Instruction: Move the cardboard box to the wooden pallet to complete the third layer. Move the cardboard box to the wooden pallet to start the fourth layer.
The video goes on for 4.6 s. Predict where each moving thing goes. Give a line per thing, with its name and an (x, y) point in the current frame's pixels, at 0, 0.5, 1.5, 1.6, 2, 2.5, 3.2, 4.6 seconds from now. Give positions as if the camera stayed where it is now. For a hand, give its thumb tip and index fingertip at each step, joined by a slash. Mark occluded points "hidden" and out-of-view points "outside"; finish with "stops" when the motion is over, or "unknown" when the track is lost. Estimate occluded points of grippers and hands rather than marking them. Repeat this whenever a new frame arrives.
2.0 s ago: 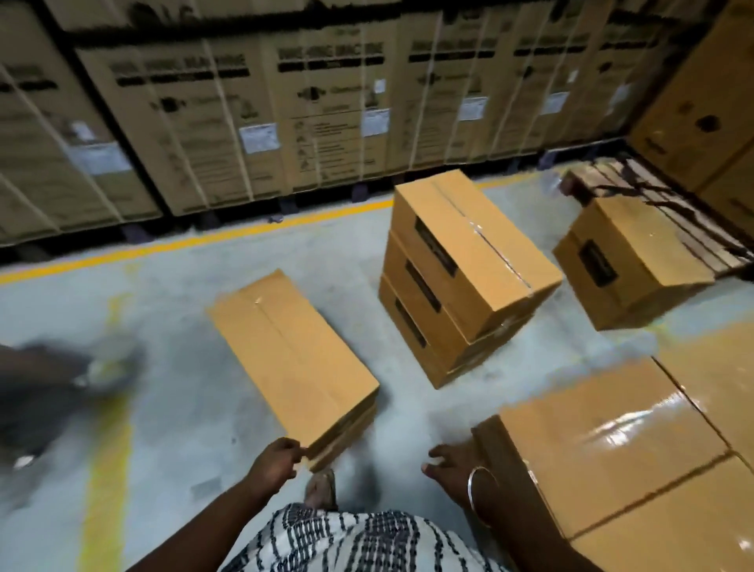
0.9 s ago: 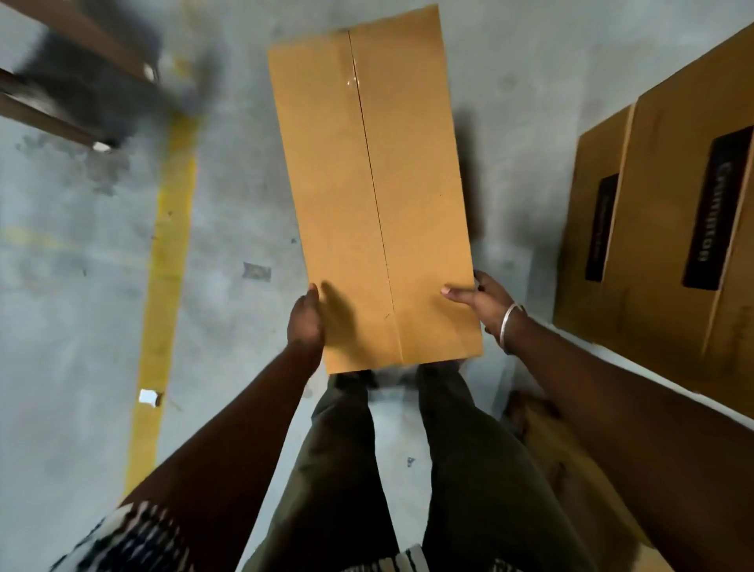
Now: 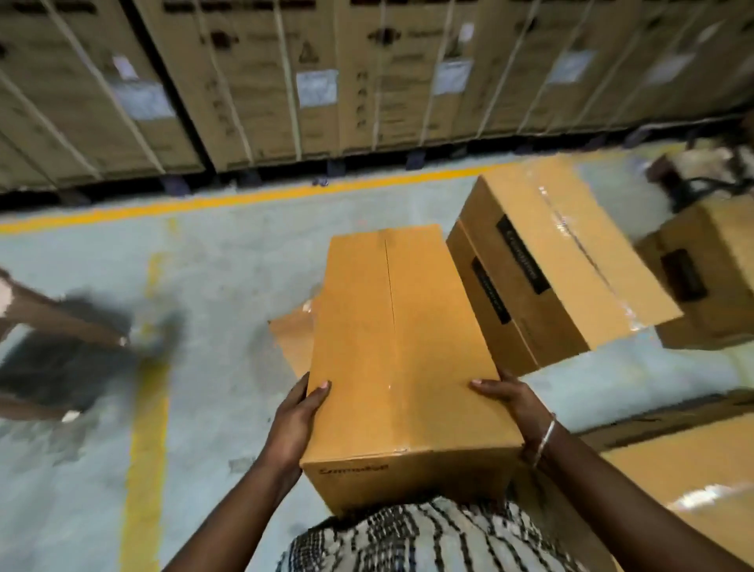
brown cardboard box: (401, 354) (560, 455) hidden hidden hidden outside outside outside
left hand: (329, 385)/(329, 370) (427, 446)/(433, 409) outside outside outside outside outside outside
right hand: (468, 392)/(462, 370) outside/(645, 536) unknown

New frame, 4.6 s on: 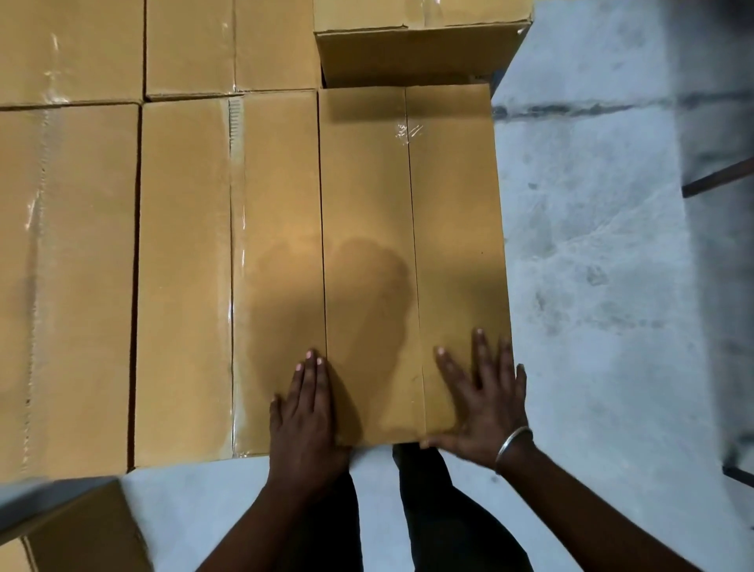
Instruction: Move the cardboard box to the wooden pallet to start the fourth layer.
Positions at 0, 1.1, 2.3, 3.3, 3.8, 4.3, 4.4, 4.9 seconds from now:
brown cardboard box: (415, 262) (371, 343) hidden hidden hidden hidden hidden hidden
brown cardboard box with worn edge: hidden (38, 558) (38, 558) (38, 558) (40, 564) outside outside outside
left hand: (356, 454)/(317, 364) outside/(11, 545) outside outside outside outside outside unknown
right hand: (420, 441)/(445, 347) outside/(333, 483) outside outside outside outside outside unknown

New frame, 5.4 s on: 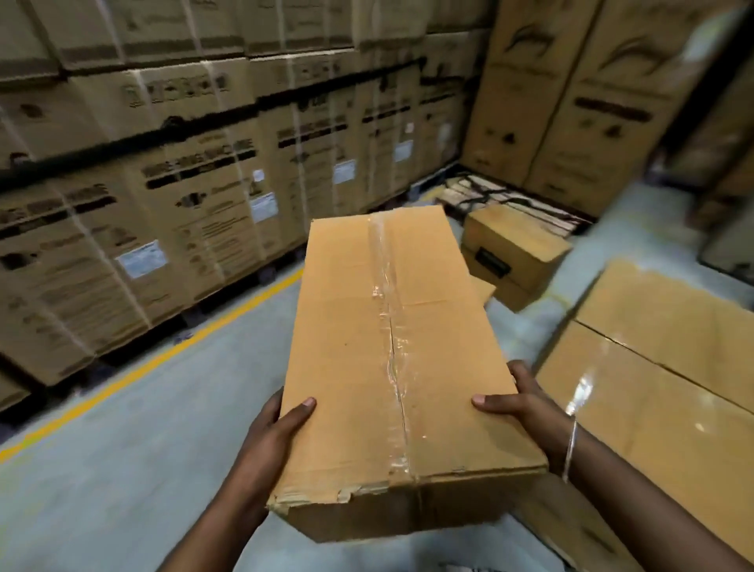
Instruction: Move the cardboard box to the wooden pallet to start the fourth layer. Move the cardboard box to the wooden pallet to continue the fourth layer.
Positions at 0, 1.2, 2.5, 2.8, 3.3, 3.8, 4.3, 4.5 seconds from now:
brown cardboard box with worn edge: (395, 360) outside outside outside outside outside outside outside
left hand: (313, 400)/(313, 388) outside outside outside outside outside outside outside
right hand: (480, 407)/(485, 372) outside outside outside outside outside outside outside

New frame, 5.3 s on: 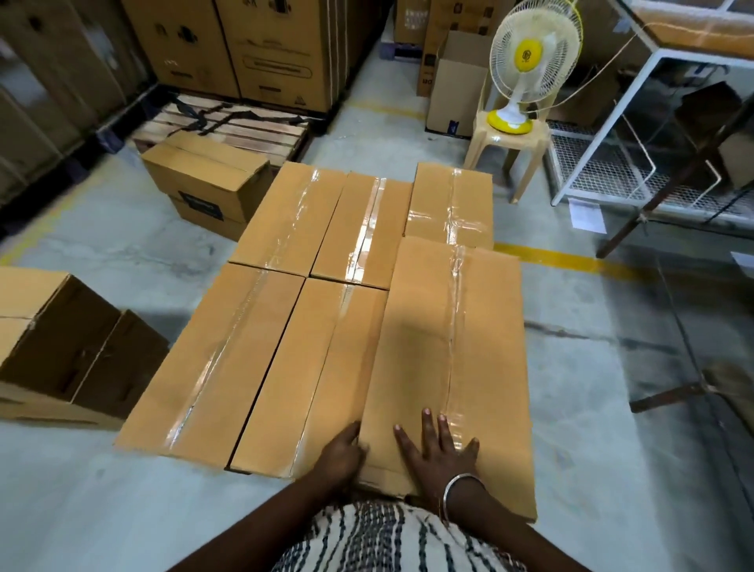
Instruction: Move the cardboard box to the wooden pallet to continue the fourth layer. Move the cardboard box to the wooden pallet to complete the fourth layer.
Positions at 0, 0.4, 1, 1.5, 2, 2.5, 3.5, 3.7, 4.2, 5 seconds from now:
brown cardboard box with worn edge: (452, 360) (449, 361) (437, 361) stops
taped cardboard box with black label: (41, 330) (41, 330) (41, 330) (41, 330) (41, 330) outside outside outside outside (259, 368)
left hand: (366, 447)/(374, 426) (289, 503)/(277, 485) outside outside outside outside outside outside outside/(14, 278) (263, 278)/(277, 257)
right hand: (414, 493)/(399, 424) (381, 502)/(390, 421) (89, 540)/(111, 493) outside outside/(19, 319) (11, 351)/(51, 353) outside outside outside (181, 520)/(201, 552)

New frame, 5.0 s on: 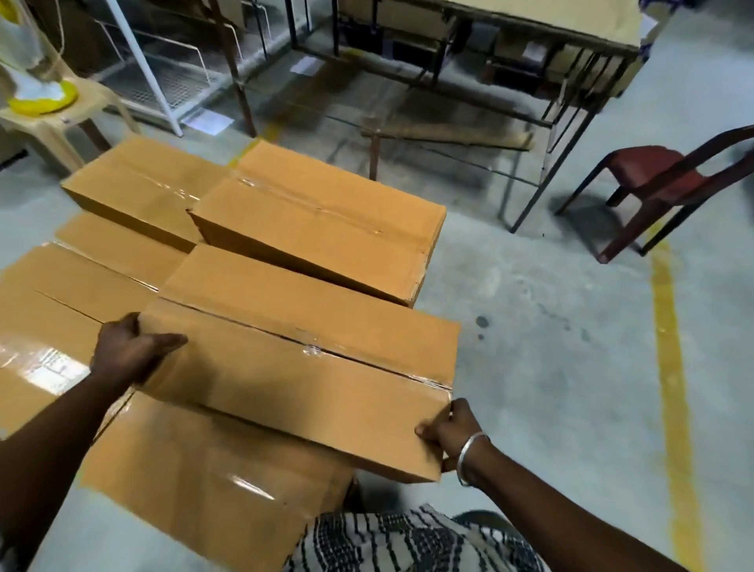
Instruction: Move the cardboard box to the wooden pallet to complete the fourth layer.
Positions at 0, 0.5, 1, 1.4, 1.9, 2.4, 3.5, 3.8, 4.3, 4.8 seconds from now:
taped cardboard box with black label: (300, 354) (277, 368) (298, 358) (293, 341) (292, 342) (288, 345) (281, 340) stops
left hand: (188, 337)/(157, 327) (250, 408)/(202, 411) (365, 433)/(322, 422) (343, 430)/(287, 422) (341, 414)/(284, 418) (340, 410)/(318, 443) (402, 480)/(355, 531) outside outside outside
right hand: (416, 433)/(439, 416) (394, 388)/(416, 363) (412, 350)/(418, 325) (412, 345)/(414, 310) (429, 324)/(375, 280) (424, 323)/(363, 306) (400, 341)/(368, 322) (379, 452)/(350, 446) outside outside

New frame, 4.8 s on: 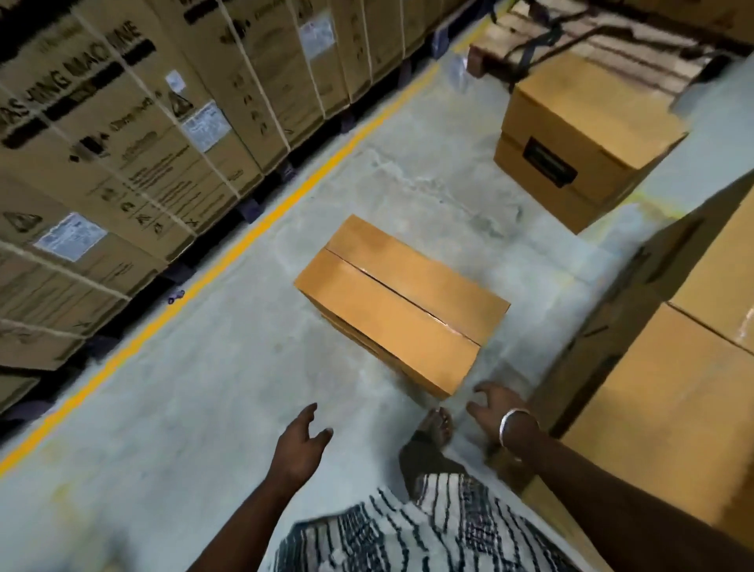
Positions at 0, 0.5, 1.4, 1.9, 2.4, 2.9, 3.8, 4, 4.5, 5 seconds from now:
taped cardboard box with black label: (401, 301) (401, 301) (408, 293) (496, 291) (643, 454) (709, 475) outside outside outside outside
left hand: (330, 430)/(315, 405) (356, 310)/(347, 292) (339, 239)/(326, 236) (418, 188)/(404, 161) (602, 296)/(603, 242) (753, 318)/outside outside outside (706, 509)/(692, 439) (660, 556)/(668, 483)
right hand: (467, 405)/(477, 392) (470, 356)/(493, 353) (468, 329)/(492, 345) (580, 409)/(620, 462) outside outside outside outside outside outside

